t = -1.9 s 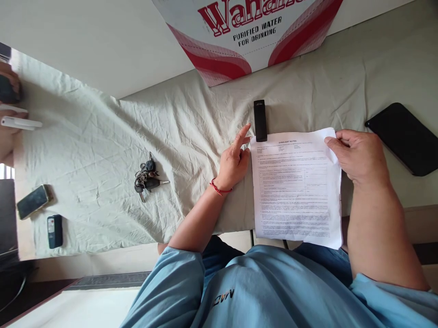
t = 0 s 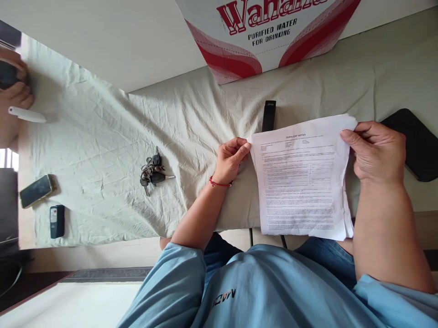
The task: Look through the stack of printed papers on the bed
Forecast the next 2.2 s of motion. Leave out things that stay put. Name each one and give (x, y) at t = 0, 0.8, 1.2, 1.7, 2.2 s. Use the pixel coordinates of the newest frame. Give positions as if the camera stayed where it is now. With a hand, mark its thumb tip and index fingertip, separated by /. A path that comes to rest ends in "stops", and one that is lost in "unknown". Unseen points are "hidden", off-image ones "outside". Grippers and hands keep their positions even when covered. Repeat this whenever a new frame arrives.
right hand: (331, 131)/(344, 133) (331, 132)/(344, 132) (332, 129)/(346, 130) (332, 130)/(344, 127) (333, 128)/(346, 124)

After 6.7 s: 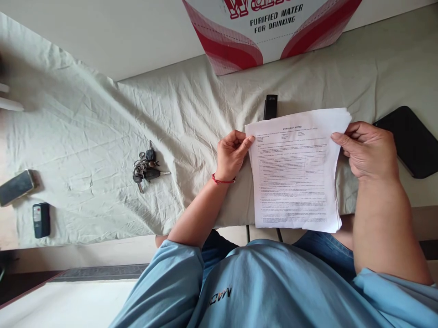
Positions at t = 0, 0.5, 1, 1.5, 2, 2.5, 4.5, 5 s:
stack of white printed papers: (295, 170) (296, 168) (298, 167) (298, 168) (298, 168) (296, 168) (298, 190) (300, 189)
left hand: (256, 134)/(246, 146) (253, 132)/(249, 144) (256, 135)/(248, 144) (254, 135)/(251, 143) (253, 132)/(249, 143) (249, 131)/(247, 142) (252, 143)/(251, 151) (256, 144)/(254, 125)
right hand: (322, 136)/(336, 134) (326, 132)/(339, 133) (330, 129)/(345, 126) (332, 126)/(345, 126) (337, 122)/(348, 124) (331, 125)/(345, 124) (321, 145)/(330, 152) (323, 143)/(331, 149)

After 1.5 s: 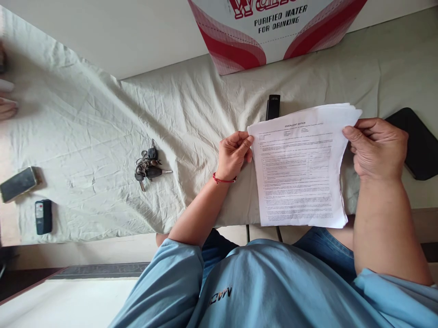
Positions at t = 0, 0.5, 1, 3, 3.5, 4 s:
stack of white printed papers: (300, 168) (300, 168) (298, 168) (299, 190) stops
left hand: (256, 135)/(252, 142) (255, 132)/(250, 143) (251, 131)/(249, 141) (254, 143)/(253, 151) (258, 144)/(255, 125) (250, 144)/(253, 130)
right hand: (334, 127)/(347, 127) (339, 123)/(350, 125) (333, 125)/(347, 125) (322, 146)/(332, 152) (325, 144)/(332, 150) (327, 143)/(336, 151)

